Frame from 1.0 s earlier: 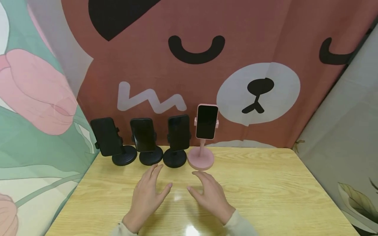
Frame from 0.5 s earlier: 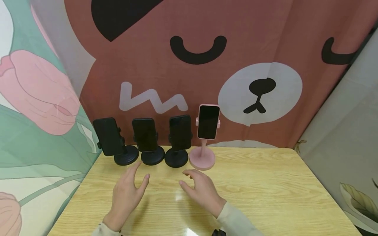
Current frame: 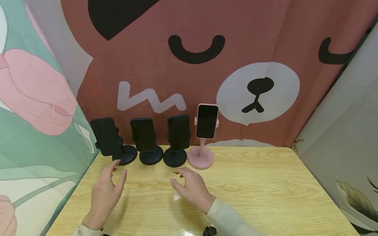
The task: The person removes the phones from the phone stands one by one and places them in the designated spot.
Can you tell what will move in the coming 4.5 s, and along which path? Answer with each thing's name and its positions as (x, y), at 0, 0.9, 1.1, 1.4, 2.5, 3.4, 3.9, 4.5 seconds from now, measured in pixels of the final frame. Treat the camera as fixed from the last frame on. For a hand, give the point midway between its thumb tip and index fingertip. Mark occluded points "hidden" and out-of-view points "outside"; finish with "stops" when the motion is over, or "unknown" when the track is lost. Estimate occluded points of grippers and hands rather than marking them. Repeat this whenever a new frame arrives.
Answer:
black phone stand: (122, 149) (122, 149) (122, 149) (122, 149) (122, 149) (120, 150) (121, 154) (118, 163)
left hand: (123, 166) (102, 157) (100, 154) (96, 151) (97, 139) (98, 141) stops
right hand: (172, 177) (149, 171) (145, 168) (141, 163) (124, 149) (122, 142) (122, 144) (121, 146)

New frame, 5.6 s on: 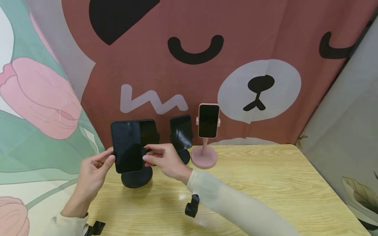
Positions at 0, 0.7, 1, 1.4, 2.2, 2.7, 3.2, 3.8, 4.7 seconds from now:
black smartphone: (128, 146) (146, 149) (156, 151) (167, 154) (189, 160) (200, 162) (204, 164) (205, 167) (205, 168)
black phone stand: (135, 172) (151, 177) (158, 177) (168, 180) (187, 184) (195, 184) (197, 184) (200, 188) (201, 189)
left hand: (118, 152) (135, 156) (145, 157) (156, 160) (178, 165) (190, 167) (194, 169) (196, 174) (197, 177)
right hand: (145, 153) (163, 156) (172, 157) (183, 161) (204, 166) (214, 168) (218, 169) (219, 172) (221, 168)

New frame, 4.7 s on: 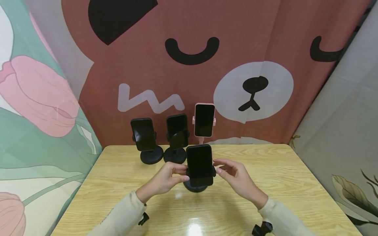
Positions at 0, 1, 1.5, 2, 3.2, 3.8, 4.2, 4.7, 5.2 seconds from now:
right hand: (216, 165) (203, 152) (197, 151) (196, 155) (195, 150) (193, 148) (194, 150) stops

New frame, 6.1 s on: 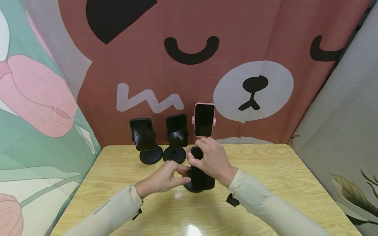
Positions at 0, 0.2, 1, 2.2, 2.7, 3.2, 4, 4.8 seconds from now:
black smartphone: (203, 168) (202, 169) (201, 170) (199, 173) (199, 173) (200, 174) (202, 176) (214, 180)
black phone stand: (190, 185) (190, 185) (188, 182) (187, 182) (187, 181) (187, 182) (189, 182) (196, 177)
right hand: (193, 153) (194, 153) (195, 156) (192, 158) (192, 158) (191, 159) (194, 160) (209, 164)

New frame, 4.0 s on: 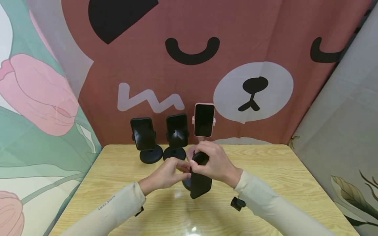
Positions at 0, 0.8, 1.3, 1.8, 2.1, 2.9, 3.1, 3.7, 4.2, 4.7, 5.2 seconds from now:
black smartphone: (201, 175) (214, 179) (222, 177) (230, 176) (234, 176) (240, 176) (240, 176) (240, 177) (242, 177) (246, 178) (250, 178)
black phone stand: (188, 181) (195, 176) (196, 176) (196, 176) (196, 176) (197, 176) (198, 176) (198, 176) (196, 177) (186, 174) (177, 172)
left hand: (194, 174) (195, 173) (195, 173) (195, 174) (196, 174) (197, 173) (198, 173) (195, 171) (190, 168) (179, 165) (167, 163)
right hand: (194, 160) (208, 164) (218, 162) (226, 161) (229, 162) (234, 161) (234, 162) (234, 163) (236, 164) (240, 164) (244, 164)

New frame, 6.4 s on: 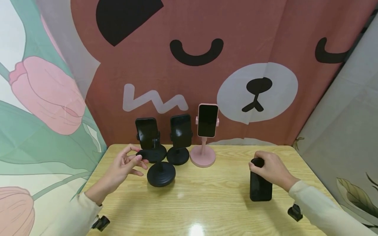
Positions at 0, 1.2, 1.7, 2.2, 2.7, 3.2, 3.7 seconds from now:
black smartphone: (260, 180) (267, 181) (268, 182) (271, 183) (275, 185) (278, 183) (281, 180)
black phone stand: (159, 166) (134, 158) (128, 154) (127, 148) (130, 146) stops
left hand: (143, 156) (114, 149) (110, 145) (113, 140) (117, 138) (116, 137) (113, 136)
right hand: (255, 166) (262, 167) (263, 167) (265, 168) (268, 168) (272, 167) (274, 165)

